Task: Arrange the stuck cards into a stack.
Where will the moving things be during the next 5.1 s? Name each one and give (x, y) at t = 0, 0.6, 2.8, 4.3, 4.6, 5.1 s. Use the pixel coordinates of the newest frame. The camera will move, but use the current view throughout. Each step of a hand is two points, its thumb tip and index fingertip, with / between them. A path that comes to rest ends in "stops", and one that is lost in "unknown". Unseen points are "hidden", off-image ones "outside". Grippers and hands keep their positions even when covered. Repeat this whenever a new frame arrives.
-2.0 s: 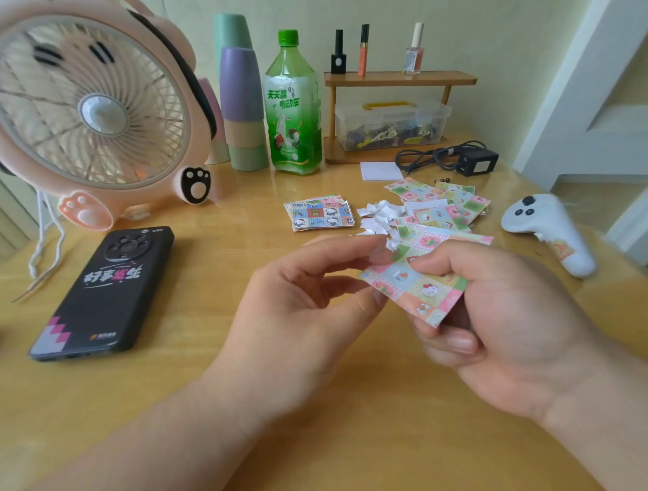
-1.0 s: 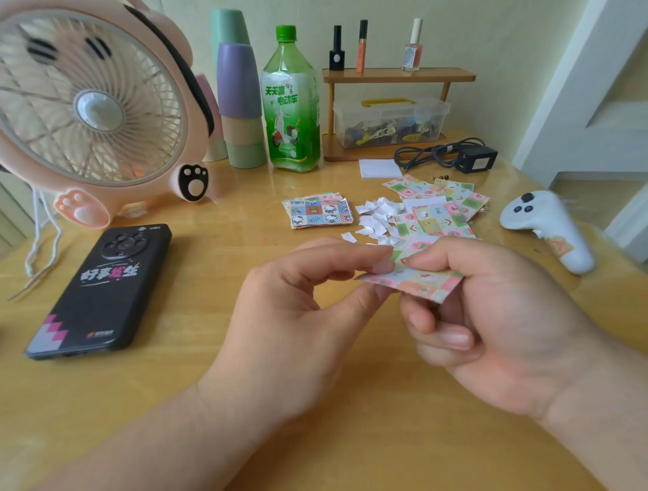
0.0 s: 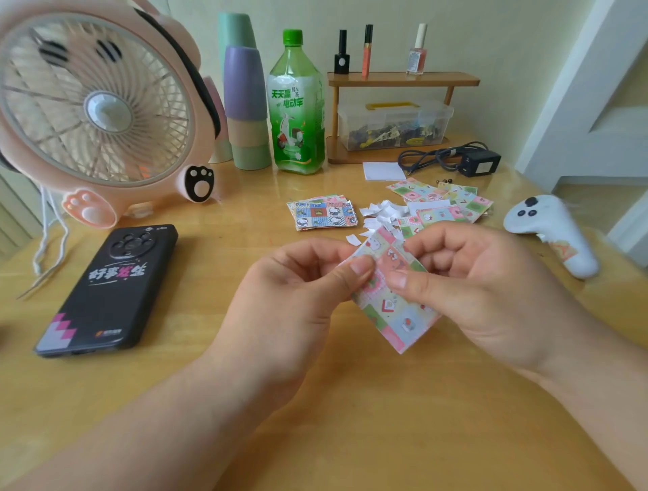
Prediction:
pink and green patterned card: (393, 294) (402, 292) (359, 262) (379, 313) (384, 349) (386, 358)
left hand: (369, 266)/(371, 269) (382, 296)/(305, 211) (341, 256)/(339, 263) (350, 270)/(343, 273) (360, 307)/(349, 310) (363, 287)/(358, 293)
right hand: (390, 285)/(393, 266) (390, 283)/(425, 291) (401, 258)/(387, 235) (383, 306)/(377, 246) (407, 285)/(406, 253) (460, 317)/(466, 301)

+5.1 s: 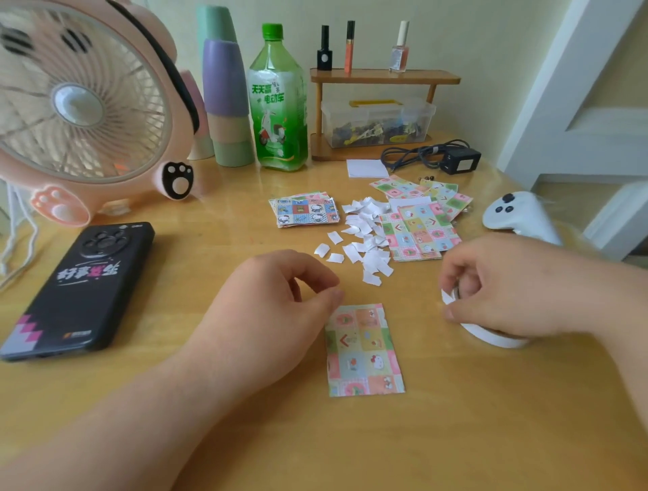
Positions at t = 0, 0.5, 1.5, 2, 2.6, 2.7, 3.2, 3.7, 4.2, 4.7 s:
white tape roll: (484, 320) (379, 294) (377, 293) (378, 298) (375, 302) (373, 305) (367, 310) (368, 314) (408, 291) (434, 275)
left hand: (341, 284)/(335, 289) (370, 273)/(369, 243) (363, 260)/(357, 221) (369, 251)/(382, 248) (363, 251)/(377, 255) (363, 252)/(376, 258) (361, 245)/(365, 256) (359, 238)/(361, 240) (341, 249)/(340, 254) (331, 251)/(324, 244)
right hand: (437, 312)/(444, 296) (372, 276)/(353, 255) (371, 256)/(357, 259) (357, 260)/(343, 271) (337, 267)/(341, 266) (344, 261)/(345, 244) (340, 264)/(332, 283) (338, 260)/(334, 280) (327, 273)/(338, 281) (421, 275)/(413, 178)

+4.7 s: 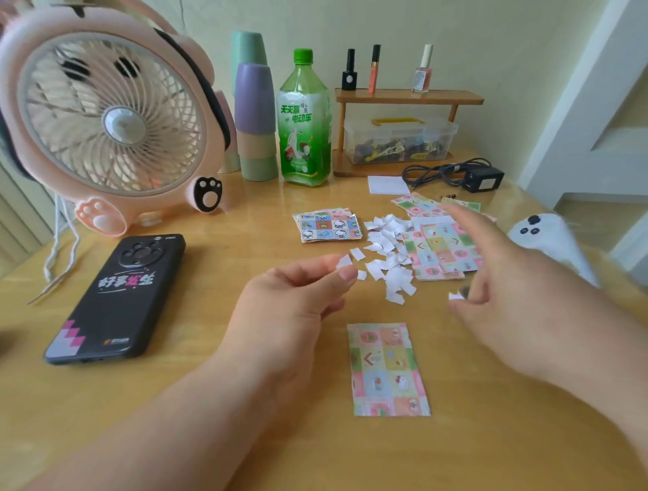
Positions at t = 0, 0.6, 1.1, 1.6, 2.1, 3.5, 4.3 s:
white tape roll: (462, 298) (520, 309) stops
small piece of white tape: (345, 263) (372, 270) (404, 273) (421, 269) (424, 268) (426, 274) (415, 278)
left hand: (361, 271)/(352, 263) (382, 280)/(370, 297) (320, 243)/(406, 278) (376, 260)/(441, 265) (378, 256)/(438, 264) (339, 284)/(409, 285) (333, 252)/(417, 271)
right hand: (447, 297)/(442, 201) (425, 275)/(446, 281) (400, 274)/(402, 312) (419, 281)/(407, 307) (417, 272)/(408, 291) (421, 278)/(423, 294) (423, 283)/(409, 296)

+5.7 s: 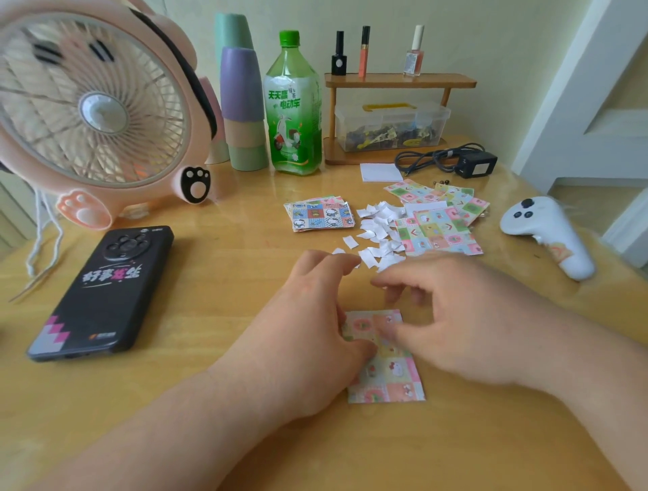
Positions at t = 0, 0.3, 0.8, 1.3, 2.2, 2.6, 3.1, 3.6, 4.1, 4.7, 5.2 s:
pink and green patterned card: (383, 357) (381, 357) (385, 337) (409, 322) (435, 312) (442, 315) (456, 320) (475, 307) (462, 310) (451, 341) (438, 360)
left hand: (378, 336)/(371, 245) (369, 331)/(369, 244) (363, 305)/(362, 251) (377, 296)/(365, 244) (371, 292)/(385, 249) (389, 293)/(390, 258) (397, 298)/(403, 272) (420, 311)/(435, 307) (402, 323)/(411, 170) (360, 337)/(388, 181) (347, 325)/(338, 207)
right hand: (377, 321)/(364, 274) (374, 334)/(363, 290) (375, 305)/(391, 311) (381, 293)/(361, 297) (407, 286)/(362, 273) (407, 280)/(372, 282) unknown

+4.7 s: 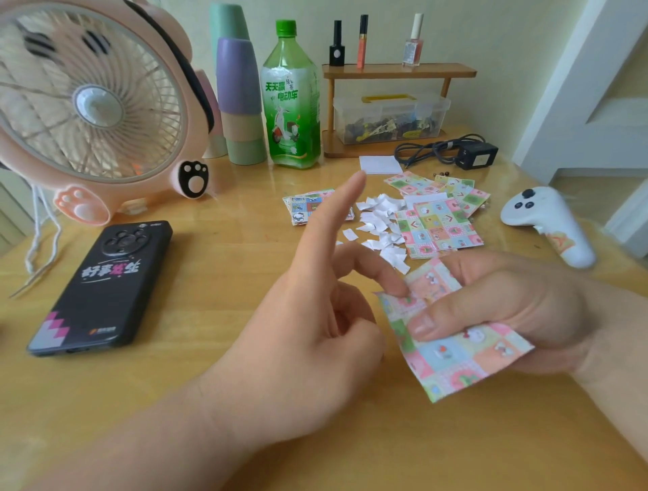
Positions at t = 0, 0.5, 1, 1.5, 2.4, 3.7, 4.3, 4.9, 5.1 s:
pink and green patterned card: (451, 330) (443, 348) (432, 354) (412, 339) (397, 354) stops
white tape roll: (519, 283) (519, 283) (519, 283) (504, 288) (480, 296) (396, 303) (404, 306) (409, 315) (414, 317)
left hand: (359, 328)/(387, 170) (347, 316)/(337, 198) (370, 286)/(371, 294) (356, 308)/(363, 289) (349, 238)/(339, 277) (382, 254)/(378, 208) (385, 246)/(389, 238) (389, 244)/(379, 236) (378, 249)/(376, 233)
right hand: (410, 333)/(383, 327) (391, 342)/(381, 336) (400, 359)/(384, 355) (385, 306)/(424, 309) (455, 311)/(447, 287) (385, 260)/(371, 283) (363, 262)/(372, 285) (364, 276)/(360, 246) (376, 261)/(368, 250)

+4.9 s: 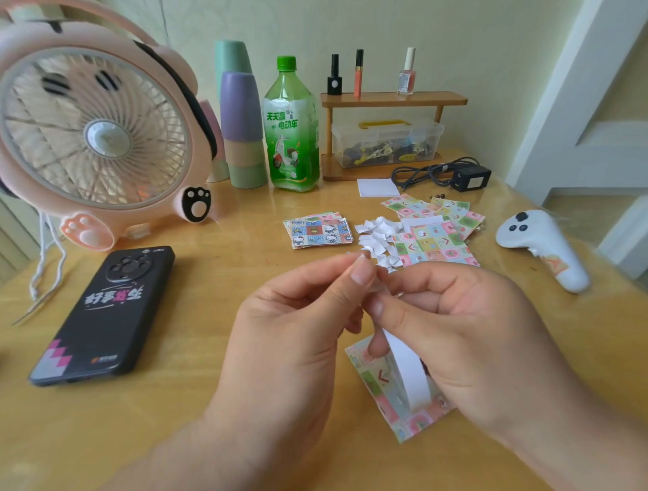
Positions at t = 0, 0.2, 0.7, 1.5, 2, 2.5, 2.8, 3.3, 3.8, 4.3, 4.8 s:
white tape roll: (403, 354) (408, 358) (407, 362) (379, 385) (475, 315) (476, 333) (502, 362) (502, 362) hidden hidden hidden
small piece of white tape: hidden hidden hidden hidden (350, 277) (347, 287) (355, 283) (351, 294) (393, 276) (404, 280) (397, 281)
left hand: (386, 276)/(376, 266) (375, 280)/(373, 262) (371, 273)/(369, 264) (364, 274)/(365, 287) (371, 286)/(370, 284) (369, 297)/(363, 297) (372, 298)/(369, 299) (329, 247)/(361, 294) (308, 255)/(396, 271) (359, 270)/(414, 274) (347, 265)/(407, 272)
right hand: (362, 305)/(358, 275) (374, 291)/(366, 279) (366, 297)/(368, 302) (358, 308)/(397, 355) (436, 272)/(441, 274) (434, 305)/(442, 217) (428, 296)/(445, 266) (373, 307)/(381, 335) (392, 278)/(383, 304) (399, 289)/(388, 304) (397, 284)/(392, 302)

